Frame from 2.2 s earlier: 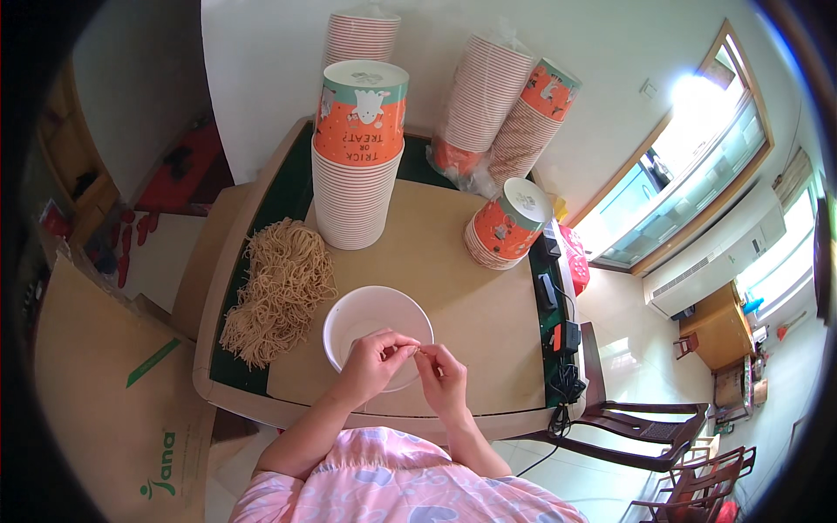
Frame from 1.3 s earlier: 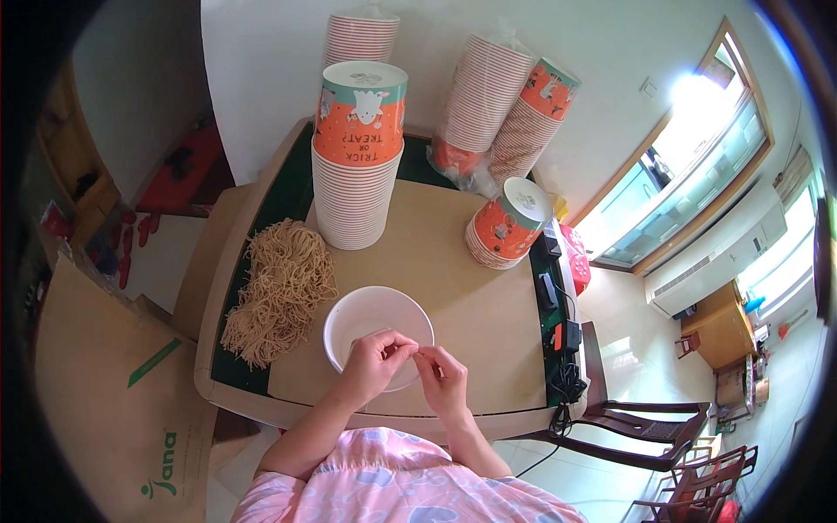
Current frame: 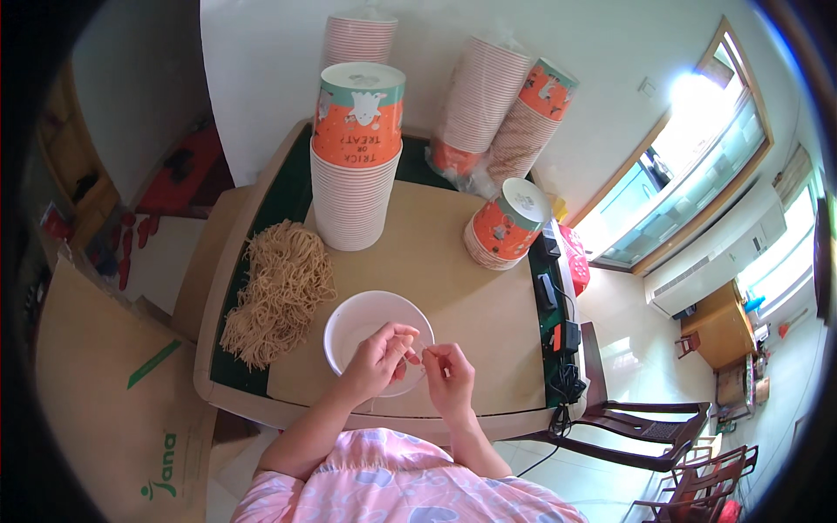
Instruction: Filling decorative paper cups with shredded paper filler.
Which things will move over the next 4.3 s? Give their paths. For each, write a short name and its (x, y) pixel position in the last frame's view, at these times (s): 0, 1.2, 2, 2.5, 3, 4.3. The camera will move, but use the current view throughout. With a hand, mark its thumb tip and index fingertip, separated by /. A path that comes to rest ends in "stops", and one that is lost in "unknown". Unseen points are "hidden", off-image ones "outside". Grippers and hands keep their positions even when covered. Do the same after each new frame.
orange Halloween paper bucket with white inside: (377, 337) (375, 337) (379, 336) (383, 337) (434, 327) (429, 313)
piece of tan twine: (417, 360) (419, 345) (428, 364) (422, 353) (393, 292) (422, 373)
left hand: (411, 346)/(417, 349) (408, 335)/(404, 340) (422, 369)/(425, 373) (403, 353)/(409, 356) (357, 321)/(373, 313) (413, 377)/(415, 362)
right hand: (423, 354)/(427, 354) (424, 355)/(426, 353) (427, 367)/(431, 362) (439, 356)/(441, 353) (428, 268)/(428, 266) (494, 370)/(498, 362)

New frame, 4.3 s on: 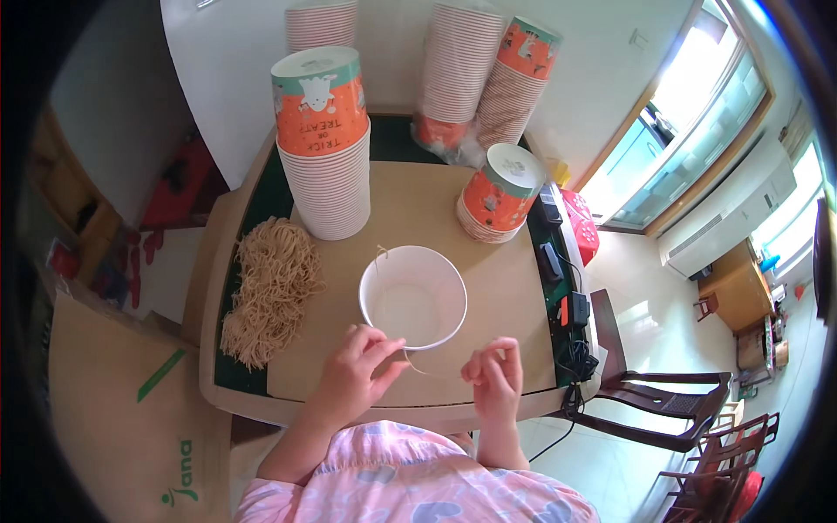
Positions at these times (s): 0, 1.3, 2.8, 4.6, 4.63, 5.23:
orange Halloween paper bucket with white inside: (412, 298) (386, 303) (389, 316) (393, 325) (393, 325) (385, 321)
piece of tan twine: (411, 362) (409, 350) (426, 343) (420, 345) (420, 344) (440, 348)
left hand: (401, 367)/(401, 351) (408, 353)/(416, 343) (420, 351)/(419, 340) (427, 346)/(423, 358) (427, 346)/(423, 358) (437, 345)/(436, 351)
right hand: (489, 354)/(493, 345) (418, 350)/(423, 346) (433, 351)/(441, 332) (422, 362)/(420, 355) (423, 362)/(422, 355) (436, 359)/(442, 354)

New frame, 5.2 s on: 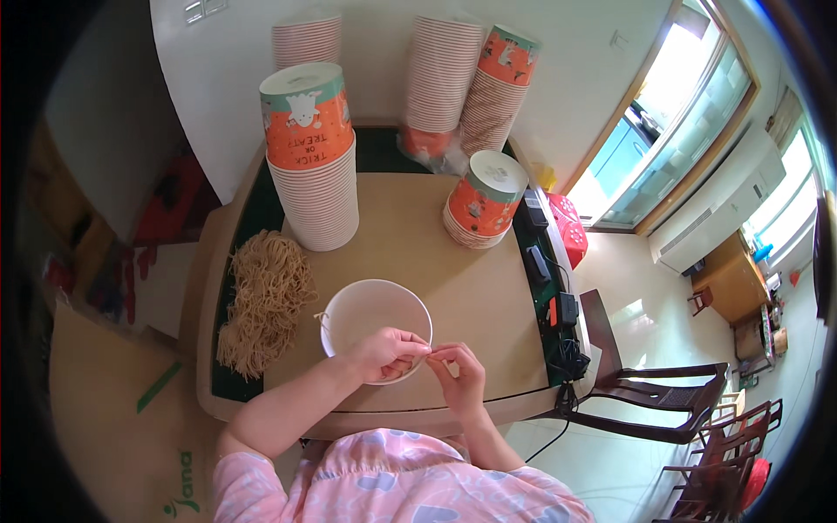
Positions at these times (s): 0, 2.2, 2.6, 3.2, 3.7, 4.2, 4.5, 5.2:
piece of tan twine: (430, 352) (416, 362) (416, 363) (417, 360) (409, 366) (395, 361) (395, 356) (397, 354)
left hand: (427, 349)/(427, 354) (412, 365)/(406, 363) (409, 364)/(404, 362) (410, 365)/(407, 362) (401, 361)/(398, 358) (388, 358)/(386, 353) stops
right hand: (427, 362)/(433, 357) (417, 366)/(436, 346) (419, 366)/(435, 342) (418, 365)/(436, 342) (411, 370)/(419, 352) (405, 367)/(404, 356) (405, 361)/(405, 355) (400, 358)/(399, 352)

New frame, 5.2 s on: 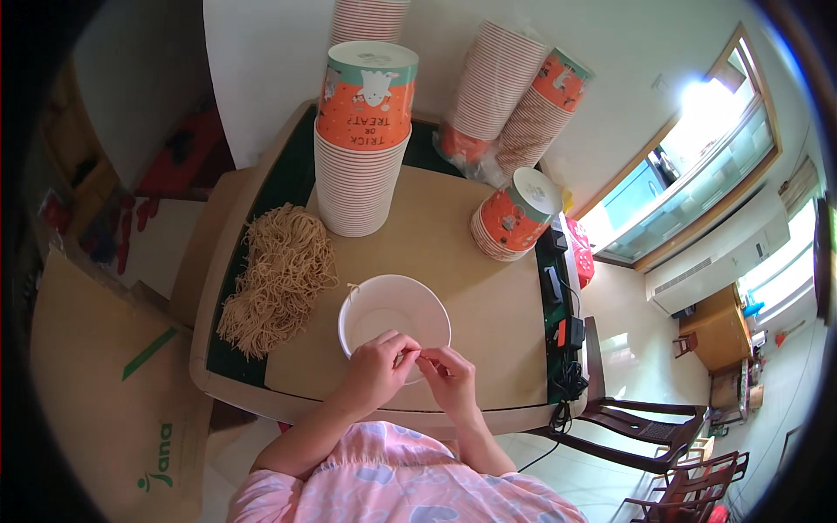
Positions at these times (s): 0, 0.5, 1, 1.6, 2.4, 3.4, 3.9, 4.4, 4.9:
right hand: (420, 358)/(420, 353) (419, 358)/(422, 355) (420, 358)/(422, 356) (429, 355)/(433, 351) (427, 357)/(431, 358) (430, 355)/(435, 351) (442, 359)/(447, 358) (441, 357)/(448, 355) (449, 341)/(452, 338)

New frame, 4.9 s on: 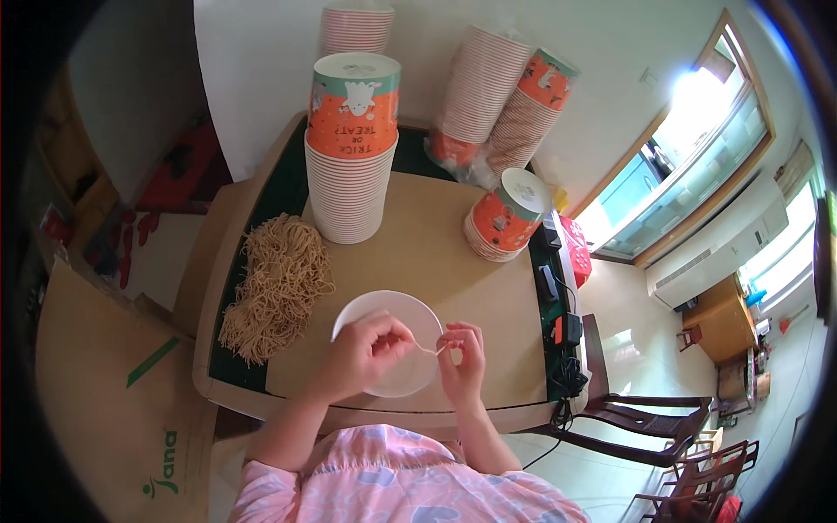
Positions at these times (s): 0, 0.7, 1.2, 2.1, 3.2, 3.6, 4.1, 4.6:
orange Halloween paper bucket with white inside: (388, 341) (389, 340) (437, 314) (528, 172) (527, 208) (520, 201) (500, 215) (501, 208)
piece of tan twine: (426, 350) (438, 337) hidden hidden hidden hidden hidden hidden
left hand: (410, 344)/(404, 341) (360, 300)/(362, 302) (361, 309)/(361, 311) (367, 348)/(367, 352) stops
right hand: (444, 341)/(446, 338) (441, 314)/(435, 316) (485, 274)/(491, 273) (515, 201)/(513, 195) (526, 214)/(532, 194) (526, 185)/(531, 158) (501, 209)/(509, 188) (510, 192)/(518, 187)

